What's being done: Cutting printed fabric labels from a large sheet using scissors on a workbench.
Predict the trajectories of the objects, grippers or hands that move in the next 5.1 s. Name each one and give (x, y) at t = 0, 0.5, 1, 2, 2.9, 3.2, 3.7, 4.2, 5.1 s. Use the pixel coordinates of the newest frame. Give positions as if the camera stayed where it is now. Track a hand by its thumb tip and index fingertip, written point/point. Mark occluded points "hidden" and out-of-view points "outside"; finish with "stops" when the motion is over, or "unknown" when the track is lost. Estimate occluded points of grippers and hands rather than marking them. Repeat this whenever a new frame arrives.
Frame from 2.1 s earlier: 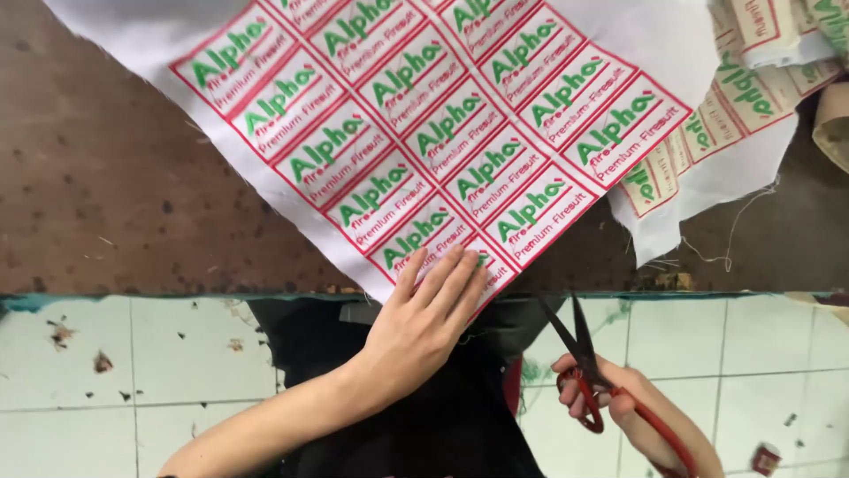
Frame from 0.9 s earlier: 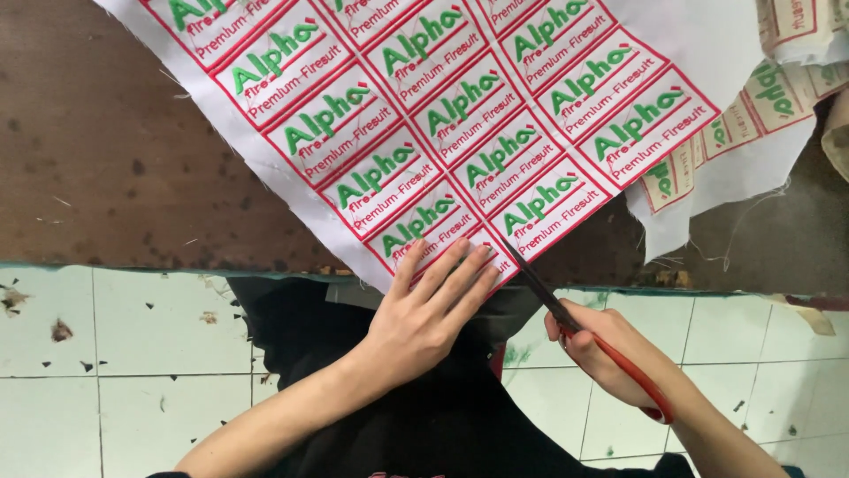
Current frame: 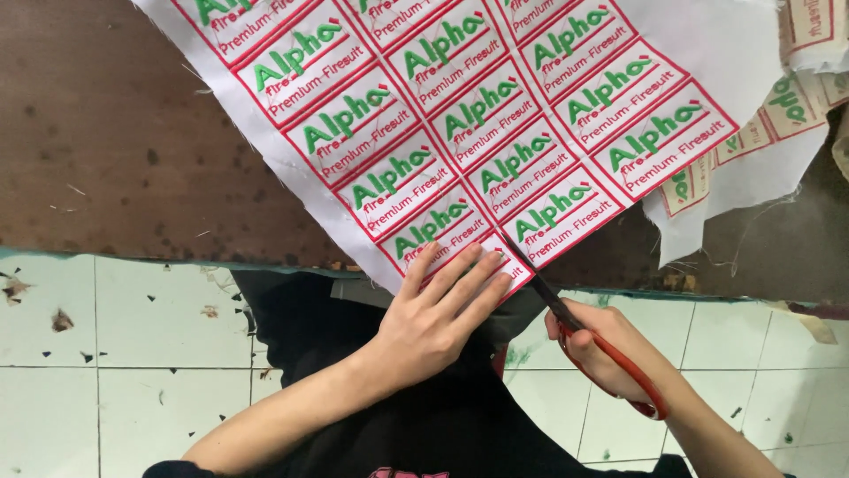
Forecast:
red-handled scissors: (589, 337) (584, 322) (582, 322) (567, 305) (573, 297) (573, 297) (579, 301) (576, 287) (572, 278)
left hand: (477, 302)/(508, 276) (482, 308)/(506, 276) (465, 299)/(492, 270) (468, 300)/(490, 274) (478, 303)/(485, 265) (479, 309)/(485, 266) (483, 308)/(482, 264) (485, 318)/(489, 266) (489, 330)/(493, 272)
right hand: (582, 330)/(562, 348) (573, 320)/(557, 335) (570, 313)/(548, 335) (555, 302)/(547, 326) (566, 290)/(553, 324) (557, 296)/(552, 325) (568, 288)/(547, 323) (551, 271)/(553, 319) (562, 263)/(507, 296)

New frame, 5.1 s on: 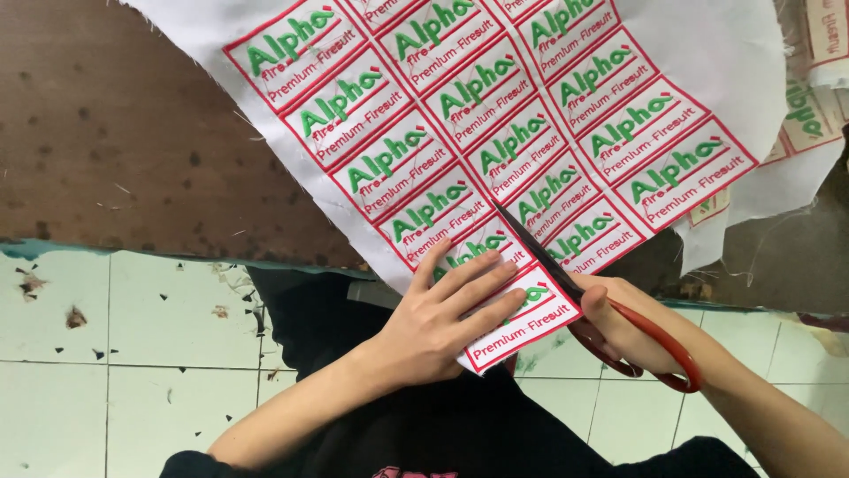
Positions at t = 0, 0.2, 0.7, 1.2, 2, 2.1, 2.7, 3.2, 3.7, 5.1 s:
red-handled scissors: (596, 300) (591, 300) (589, 291) (609, 294) (596, 292) (598, 289) (588, 293) (581, 292) (576, 288) (553, 264)
left hand: (514, 349)/(520, 294) (508, 346)/(518, 293) (502, 342)/(520, 296) (488, 329)/(507, 269) (489, 410)/(521, 302) (453, 408)/(504, 269) (477, 284)/(455, 206) (469, 278)/(462, 213) (457, 269)/(464, 218) (442, 242)/(427, 178)
right hand: (589, 289)/(529, 314) (585, 291)/(531, 312) (580, 276)/(525, 310) (580, 281)/(604, 332) (582, 279)/(517, 306) (587, 276)/(565, 322) (573, 281)/(526, 316) (565, 281)/(505, 304) (563, 277)/(528, 314) (540, 251)/(540, 294)

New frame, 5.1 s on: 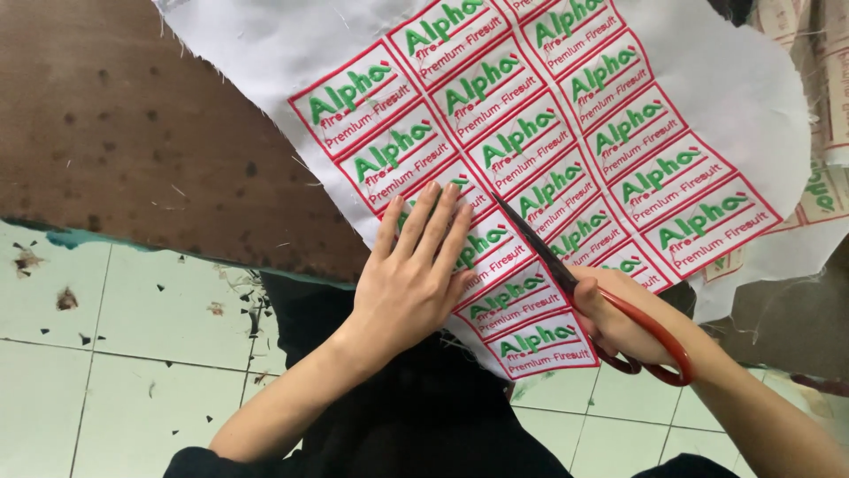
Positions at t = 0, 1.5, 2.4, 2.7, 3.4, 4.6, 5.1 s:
red-handled scissors: (589, 292) (581, 276) (565, 260) (564, 257) (555, 249) (545, 228) (540, 223)
left hand: (480, 267)/(470, 205) (471, 264)/(469, 210) (469, 245)/(454, 181) (464, 238)/(450, 180) (454, 225)/(440, 158) (456, 233)/(447, 164) (456, 217)/(430, 142)
right hand: (580, 282)/(571, 319) (571, 256)/(571, 305) (550, 244)/(533, 299) (545, 243)/(528, 297) (538, 223)/(534, 291) (524, 187)/(545, 288) (519, 181)/(527, 277)

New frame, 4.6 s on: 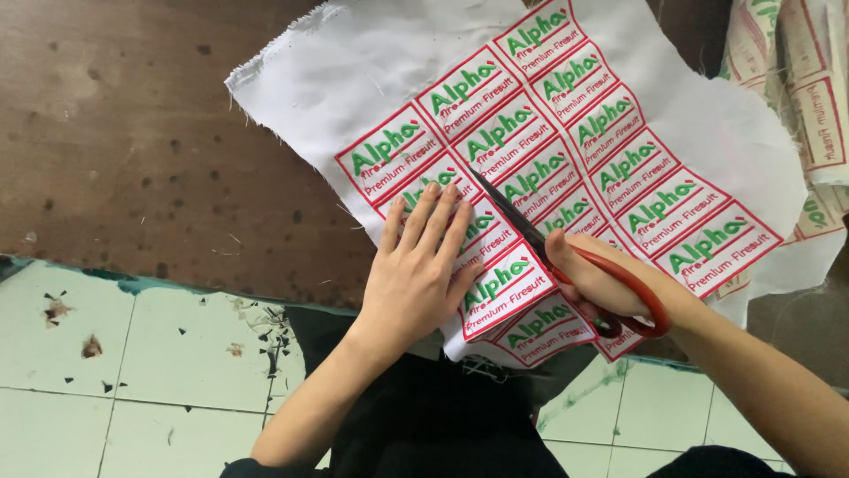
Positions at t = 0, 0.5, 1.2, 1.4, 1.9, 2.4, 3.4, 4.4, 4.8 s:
red-handled scissors: (564, 258) (558, 253) (557, 247) (554, 247) (548, 242) (539, 234) (525, 218) (514, 200) (510, 195)
left hand: (481, 265)/(471, 204) (480, 251)/(455, 186) (479, 252)/(462, 194) (476, 252)/(461, 193) (471, 252)/(462, 194) (470, 250)/(461, 194) (458, 229)/(434, 166) stops
right hand: (543, 222)/(568, 313) (538, 216)/(549, 303) (521, 216)/(523, 291) (510, 214)/(508, 286) (495, 198)/(482, 268) (501, 199)/(484, 272) (474, 172)/(464, 261) (460, 160)/(450, 233) (456, 159)/(456, 248)

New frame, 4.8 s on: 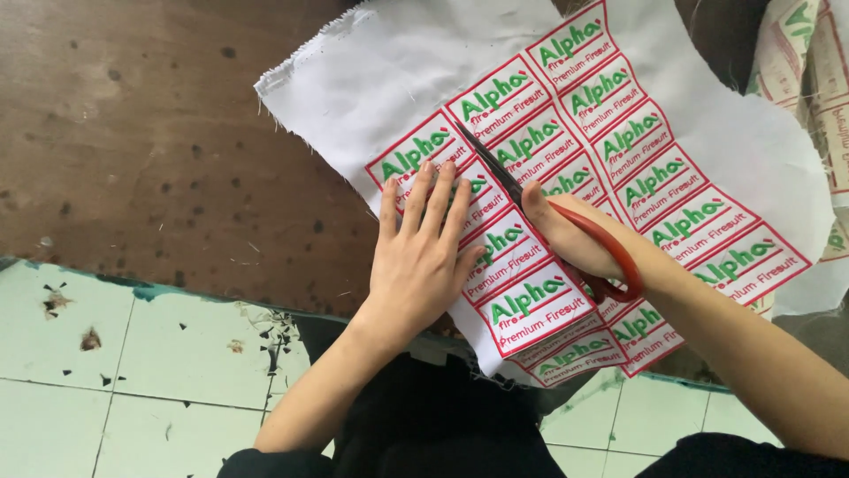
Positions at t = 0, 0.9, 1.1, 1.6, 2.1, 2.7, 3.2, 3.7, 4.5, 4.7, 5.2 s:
red-handled scissors: (545, 212) (534, 191) (534, 186) (530, 175) (525, 167) (670, 270) (726, 442) (722, 439) (664, 470) (663, 469) (654, 460)
white fabric sheet of Alpha labels: (557, 186) (557, 186) (556, 186) (555, 188) (556, 189) (563, 205) (569, 204) (568, 233) (515, 250) stops
left hand: (482, 248)/(468, 182) (482, 249)/(470, 183) (484, 248)/(470, 182) (483, 250)/(471, 184) (484, 248)/(471, 184) (464, 240)/(445, 180) (597, 319)/(586, 255) (674, 390)/(683, 365) (601, 398)/(614, 426) (609, 407)/(613, 419) (610, 409)/(609, 415)
right hand: (497, 175)/(483, 261) (509, 156)/(538, 245) (507, 154)/(543, 245) (501, 136)/(537, 232) (498, 125)/(532, 223) (684, 255)/(609, 282) (756, 463)/(673, 418) (768, 453)/(666, 441) outside/(618, 472) outside/(604, 451) outside/(612, 463)

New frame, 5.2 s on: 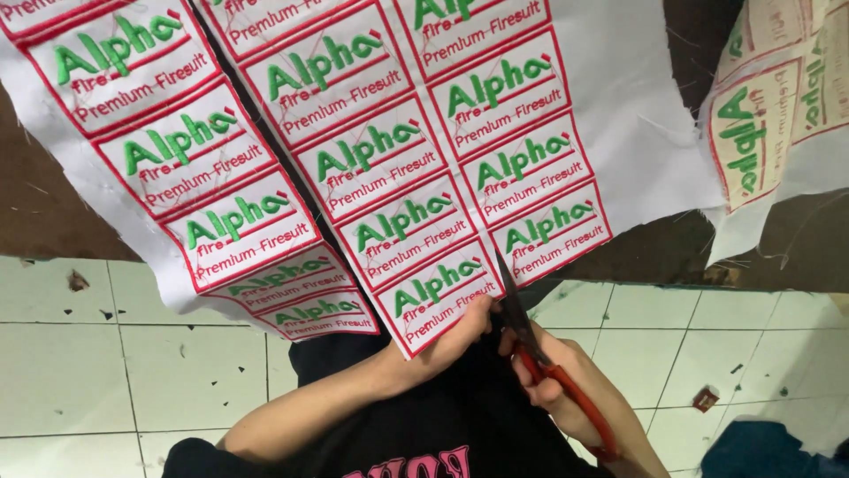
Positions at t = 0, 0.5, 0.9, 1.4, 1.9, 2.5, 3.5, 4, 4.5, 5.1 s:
red-handled scissors: (535, 356) (533, 355) (532, 353) (528, 350) (525, 347) (520, 346) (519, 337) (518, 334) (518, 330) (516, 323)
white fabric sheet of Alpha labels: (356, 113) (352, 119) (351, 119) (353, 119) (348, 117) (330, 114) (332, 110) stops
left hand: (487, 303)/(493, 310) (486, 302)/(494, 313) (486, 302)/(491, 312) (487, 302)/(493, 313) (517, 393)/(499, 342) (441, 308)/(462, 246) (458, 324)/(473, 266) (452, 321)/(470, 265) (455, 322)/(472, 265) (461, 325)/(474, 267)
right hand: (555, 384)/(502, 361) (544, 390)/(499, 363) (557, 378)/(503, 366) (549, 373)/(498, 361) (532, 362)/(516, 368) (528, 361)/(487, 358) (522, 355)/(512, 358) (539, 357)/(494, 356) (528, 343)/(505, 349) (508, 346)/(500, 348)

